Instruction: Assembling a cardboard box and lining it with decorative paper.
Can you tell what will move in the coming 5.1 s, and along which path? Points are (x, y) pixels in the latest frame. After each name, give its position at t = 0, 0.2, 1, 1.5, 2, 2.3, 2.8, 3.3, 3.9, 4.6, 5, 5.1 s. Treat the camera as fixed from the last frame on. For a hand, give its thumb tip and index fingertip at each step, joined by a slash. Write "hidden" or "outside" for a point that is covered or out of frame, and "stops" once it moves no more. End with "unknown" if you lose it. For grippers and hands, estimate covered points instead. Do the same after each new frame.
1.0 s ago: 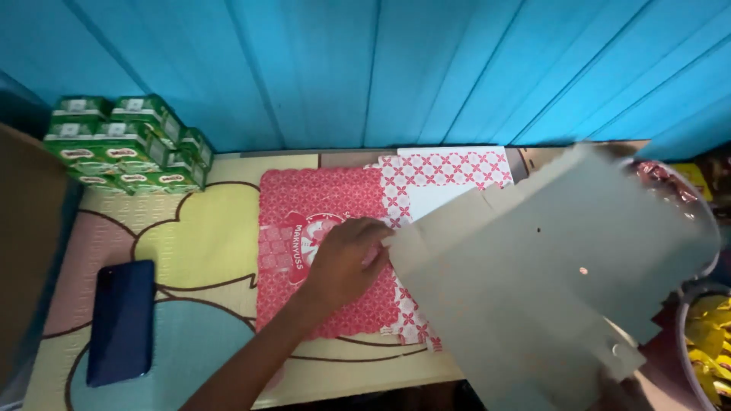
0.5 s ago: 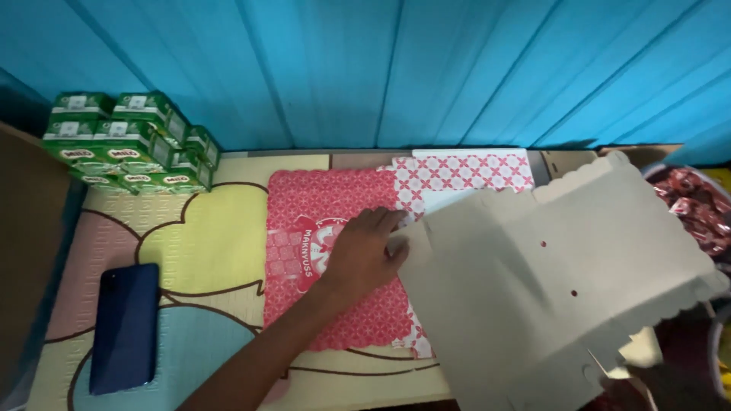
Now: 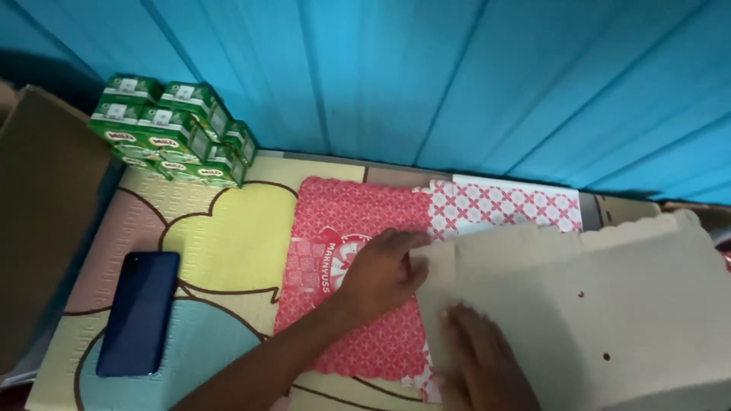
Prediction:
flat cardboard box blank: (577, 331) (575, 319) (579, 314) (587, 317) (581, 310) (583, 311) (582, 314) (579, 312) (579, 312) (580, 314) stops
left hand: (420, 270)/(427, 241) (416, 260)/(421, 229) (433, 279)/(436, 272) (430, 274)/(433, 269) (429, 272)/(433, 266) (428, 272)/(432, 266) (435, 284)/(442, 268) (432, 293)/(440, 278) (422, 298)/(443, 276) (434, 312)/(444, 282) (438, 304)/(445, 258) (431, 286)/(439, 248)
right hand: (442, 380)/(446, 322) (433, 362)/(441, 307) (415, 340)/(423, 302) (426, 340)/(435, 296) (431, 341)/(439, 296) (432, 340)/(443, 292) (439, 334)/(449, 285) (438, 328)/(453, 294) (439, 324)/(452, 288) (442, 325)/(452, 292) (443, 327)/(452, 287) (444, 325)/(452, 282)

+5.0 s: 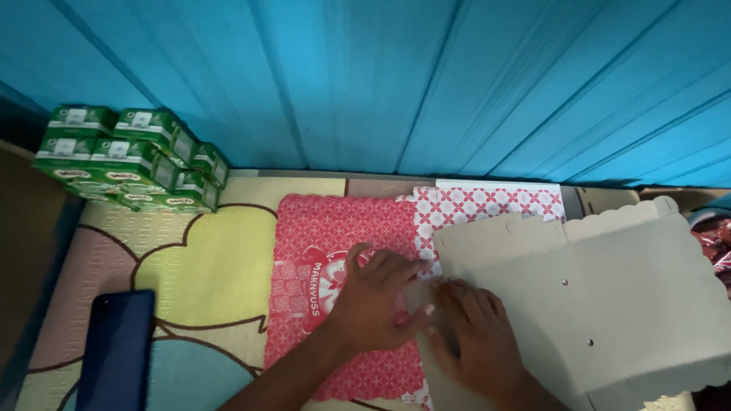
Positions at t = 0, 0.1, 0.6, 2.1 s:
flat cardboard box blank: (565, 316) (565, 319) (548, 328) outside
dark blue smartphone: (118, 355) (118, 355) (101, 353) hidden
left hand: (424, 315)/(427, 267) (415, 298)/(419, 259) (152, 342)/(45, 339) outside
right hand: (431, 334)/(437, 293) (433, 332)/(437, 288) (427, 328)/(429, 285) outside

